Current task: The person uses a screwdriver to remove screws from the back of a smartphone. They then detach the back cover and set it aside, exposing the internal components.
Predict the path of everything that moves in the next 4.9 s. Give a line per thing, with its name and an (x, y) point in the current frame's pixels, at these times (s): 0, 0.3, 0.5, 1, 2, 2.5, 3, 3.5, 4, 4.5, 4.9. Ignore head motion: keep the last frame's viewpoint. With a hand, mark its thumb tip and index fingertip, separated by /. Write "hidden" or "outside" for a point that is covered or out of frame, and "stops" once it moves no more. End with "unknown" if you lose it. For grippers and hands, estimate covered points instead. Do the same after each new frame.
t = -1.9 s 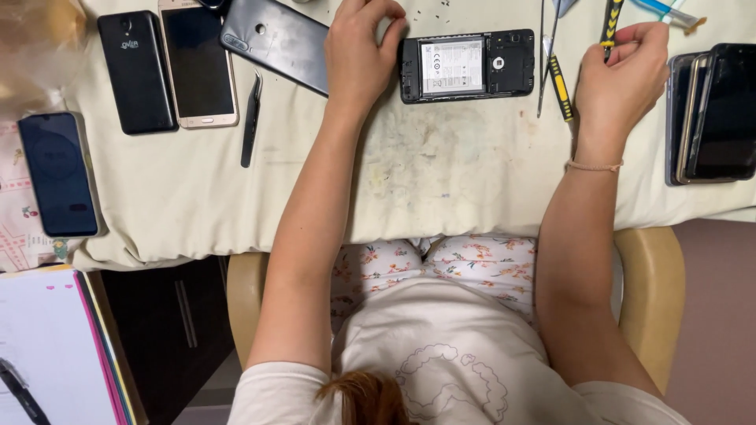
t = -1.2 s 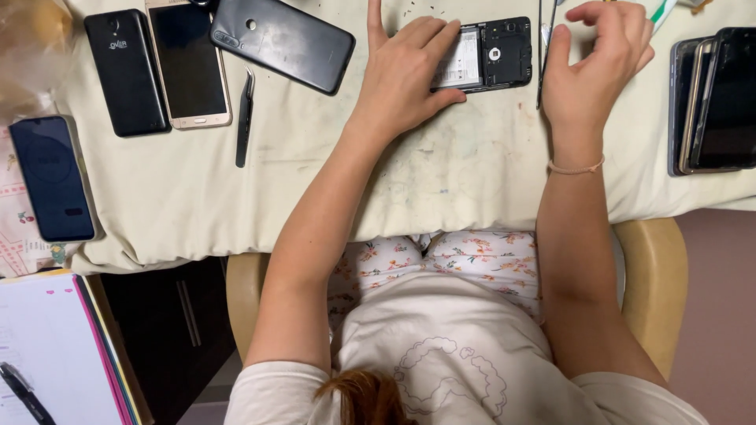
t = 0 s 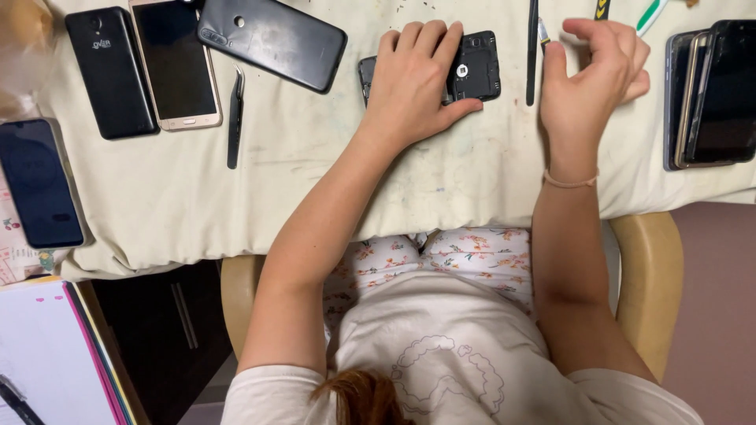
opened black smartphone: (430, 73) (429, 75) (429, 74) (430, 73) (431, 81) (433, 93) (432, 89) (426, 93) stops
yellow-handled metal pry tool: (545, 38) (563, 47) (539, 99) (525, 122) (486, 108) (523, 64) (508, 55) (497, 48) (462, 89) (435, 121) (417, 143)
black motherboard cover plate: (476, 67) (476, 67) (476, 67) (476, 67) (459, 74) (473, 43) (485, 31) (446, 31) (488, 24) (518, 20) (507, 32)
left hand: (483, 108)/(457, 28) (489, 99)/(468, 32) (476, 105)/(467, 33) (457, 113)/(461, 41) (471, 109)/(457, 33) (450, 78)/(440, 43) (446, 73)/(440, 38) (425, 36)/(421, 6) (420, 36)/(409, 21) (304, 15)/(299, 25) (367, 141)/(371, 89)
right hand: (551, 50)/(556, 34) (566, 59)/(573, 53) (541, 97)/(539, 84) (525, 122)/(521, 105) (503, 106)/(497, 91) (537, 59)/(531, 37) (500, 29)/(536, 26) (488, 18)/outside unknown

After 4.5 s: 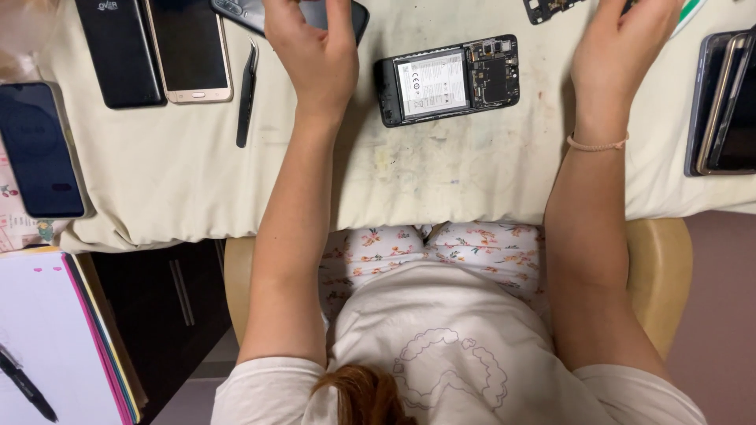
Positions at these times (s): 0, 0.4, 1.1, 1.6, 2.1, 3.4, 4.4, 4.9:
yellow and black screwdriver: (609, 33) (609, 33) (609, 33) (609, 33) (609, 33) hidden (663, 10) (656, 12)
yellow-handled metal pry tool: (461, 107) (434, 133) (424, 150) (408, 148) (521, 119) (677, 130) stops
small black speaker cover: (386, 92) (386, 92) (376, 100) (387, 104) (339, 66) hidden (566, 13) (566, 13)
straight black tweezers: (570, 58) (570, 58) (570, 58) (570, 58) (570, 58) (570, 58) (570, 58) (643, 3)
left hand: outside (383, 127)/(391, 72) (398, 127)/(384, 79) (404, 133)/(389, 70) (324, 55)/(325, 84) (419, 114)/(393, 41) (411, 120)/(397, 52) (413, 119)/(398, 50)
right hand: outside/(634, 14) (458, 133)/(439, 111) (451, 155)/(423, 128) (437, 144)/(417, 119) (539, 113)/(535, 86) (568, 17)/(599, 13) (652, 13)/(684, 12) (639, 18)/(636, 23)

